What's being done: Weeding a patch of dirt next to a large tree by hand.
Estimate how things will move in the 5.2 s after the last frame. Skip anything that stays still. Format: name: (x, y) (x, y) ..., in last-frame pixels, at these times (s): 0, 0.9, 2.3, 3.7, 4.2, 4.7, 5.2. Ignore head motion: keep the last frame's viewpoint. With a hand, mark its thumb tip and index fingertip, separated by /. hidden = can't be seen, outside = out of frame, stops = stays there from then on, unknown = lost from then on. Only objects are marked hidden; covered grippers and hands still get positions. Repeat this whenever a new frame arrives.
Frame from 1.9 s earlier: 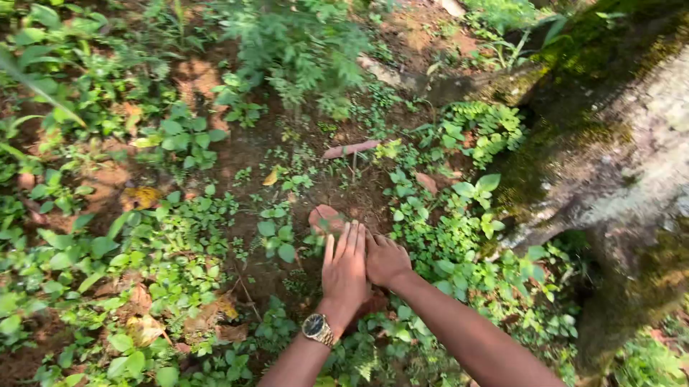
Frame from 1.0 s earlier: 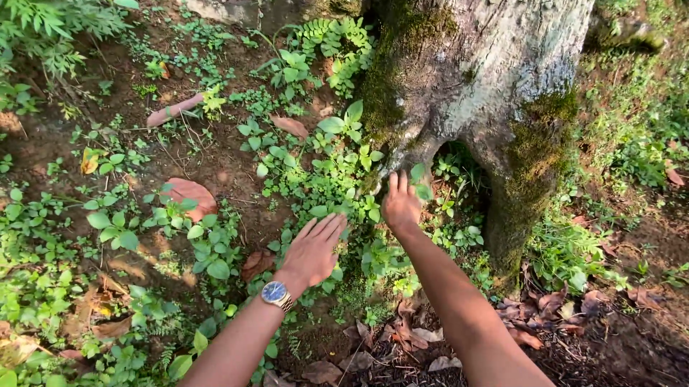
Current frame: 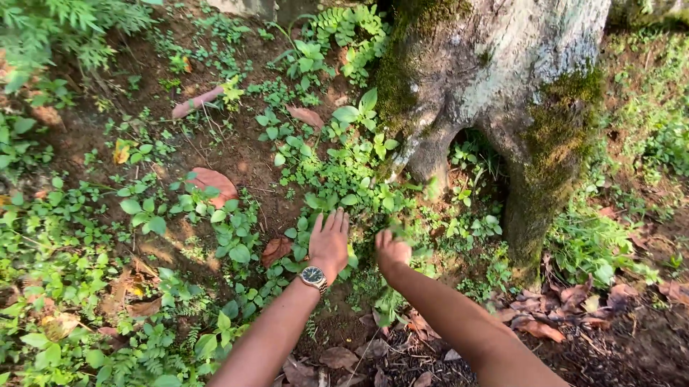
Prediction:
clump of small-leaved weeds: hidden (362, 192) (342, 276) (336, 337) hidden hidden hidden
left hand: (339, 245)/(344, 212) (333, 235)/(329, 208) (323, 202)/(319, 195) (310, 265)/(309, 259) (309, 235)/(309, 217) (291, 256)/(295, 220) (293, 260)/(296, 222)
right hand: (380, 261)/(379, 232) (384, 198)/(395, 182) (338, 262)/(339, 261) (336, 233)/(346, 239) (336, 213)/(337, 211) (352, 178)/(356, 160) (324, 214)/(320, 204)

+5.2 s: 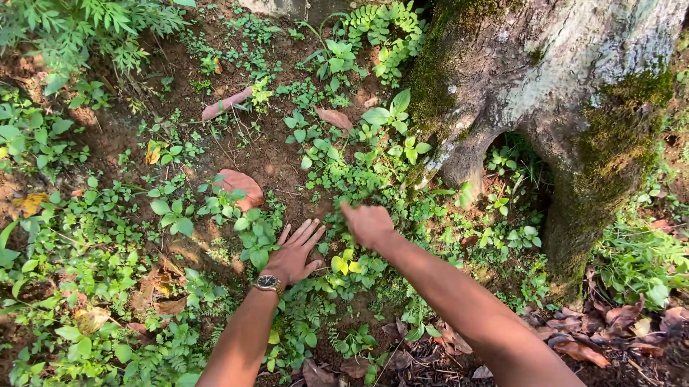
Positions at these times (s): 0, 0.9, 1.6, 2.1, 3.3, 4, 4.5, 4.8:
left hand: (318, 264)/(323, 227) (316, 259)/(320, 230) (312, 243)/(311, 212) (290, 235)/(281, 210) (287, 261)/(276, 215) (316, 223)/(313, 179) (353, 250)/(350, 215) (357, 257)/(353, 227)
right hand: (351, 220)/(349, 209) (327, 202)/(334, 179) (313, 192)/(326, 196) (272, 209)/(282, 213) (308, 183)/(287, 154) (327, 188)/(327, 156) (346, 188)/(357, 169) (351, 142)/(366, 125)

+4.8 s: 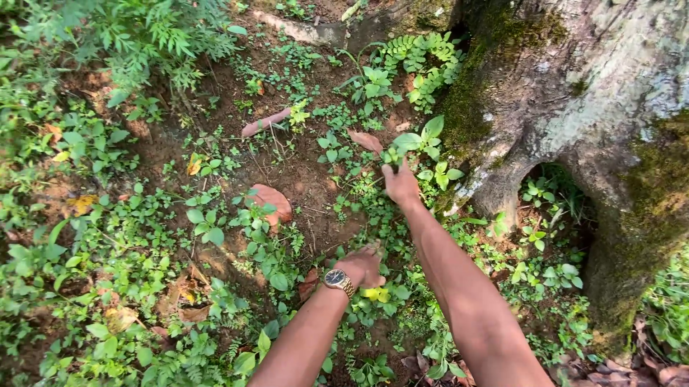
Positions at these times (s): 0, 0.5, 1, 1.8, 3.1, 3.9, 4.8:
left hand: (382, 281)/(380, 249) (360, 223)/(361, 213) (338, 189)/(339, 181) (331, 185)/(332, 183) (343, 234)/(342, 235) (349, 234)/(352, 235) (356, 233)/(360, 231)
right hand: (384, 166)/(400, 150) (361, 170)/(388, 149) (343, 166)/(356, 151) (344, 189)/(350, 190) (358, 231)/(358, 239) (352, 212)/(346, 190) (370, 218)/(378, 221)

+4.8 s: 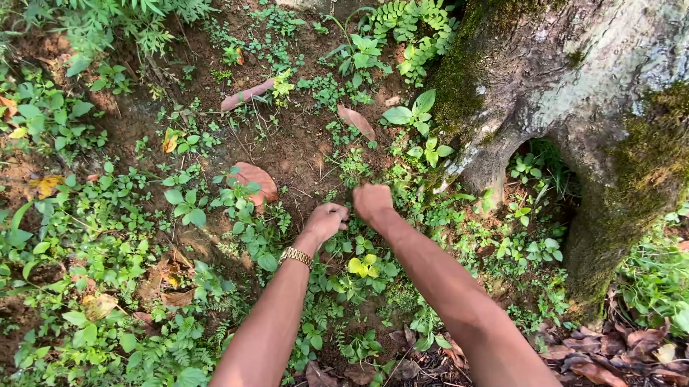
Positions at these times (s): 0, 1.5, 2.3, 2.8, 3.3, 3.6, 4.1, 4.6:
yellow-leaved weed sprig: (364, 266) (364, 266) (364, 266) (364, 266) (364, 266) (374, 259) (390, 249) hidden
left hand: (342, 212)/(346, 211) (347, 274)/(349, 272) (376, 253)/(379, 231) (348, 289)/(340, 287) (363, 231)/(351, 221) (347, 245)/(341, 250) (363, 265)/(342, 239) (351, 265)/(336, 249)
right hand: (357, 196)/(364, 199) (375, 209)/(377, 210) (347, 327)/(363, 317) (391, 216)/(397, 215) (391, 260)/(394, 263) (384, 266)/(387, 262) (391, 236)/(378, 237) (357, 263)/(333, 242)

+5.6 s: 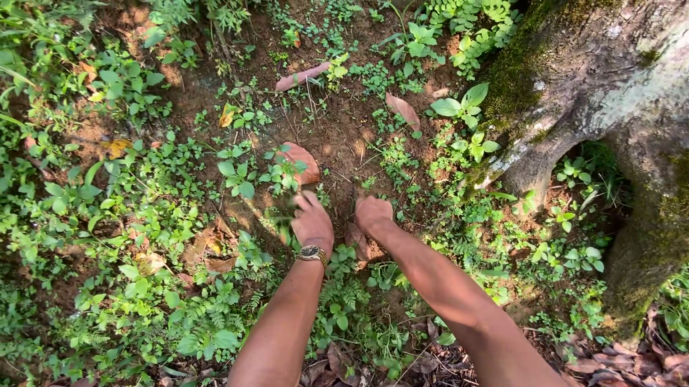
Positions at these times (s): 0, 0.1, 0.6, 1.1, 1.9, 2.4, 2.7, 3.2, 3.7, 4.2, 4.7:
large round reddish-brown leaf: (298, 163) (298, 163) (298, 163) (298, 163) (307, 189) (365, 287) (420, 350) stops
left hand: (316, 212)/(302, 189) (308, 214)/(293, 201) (333, 238)/(330, 237) (300, 177)/(275, 176) (311, 241)/(307, 247) (301, 214)/(285, 200) (309, 239)/(304, 243) (323, 225)/(313, 240) (320, 263)/(313, 264) (342, 251)/(316, 268) (343, 270)/(322, 276)
right hand: (354, 212)/(365, 209) (355, 218)/(363, 221) (325, 219)/(317, 210) (348, 242)/(347, 242) (329, 194)/(329, 195) (351, 254)/(354, 244) (313, 223)/(336, 228) (344, 268)/(349, 267) (353, 251)/(332, 249) (364, 300)/(369, 302) (342, 252)/(343, 255)

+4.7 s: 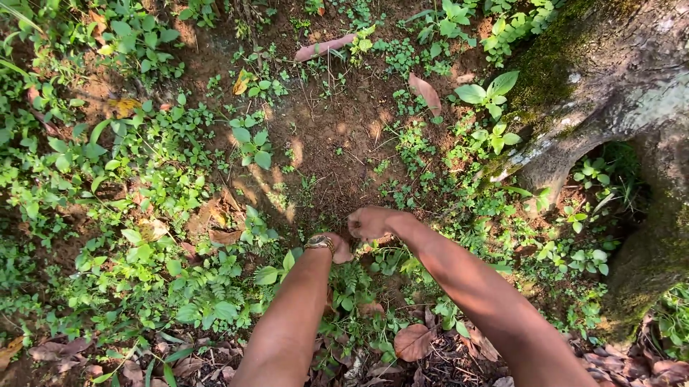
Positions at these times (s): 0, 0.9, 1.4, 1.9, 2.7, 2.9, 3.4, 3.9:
long-stemmed leafy weed: hidden (265, 216) (265, 216) (265, 216) (317, 258) (322, 271) (322, 321) hidden
left hand: (352, 253)/(331, 257) (334, 244)/(320, 243) (321, 249)/(309, 251) (313, 251)/(303, 255) (307, 228)/(301, 230) (292, 221)/(277, 204) (282, 241)/(278, 242) (273, 241)/(263, 239)
right hand: (354, 235)/(355, 237) (342, 248)/(333, 243) (339, 248)/(337, 244) (342, 255)/(342, 259) (358, 295)/(368, 296) (353, 298)/(358, 296) (302, 183)/(314, 170) (316, 248)/(338, 260)

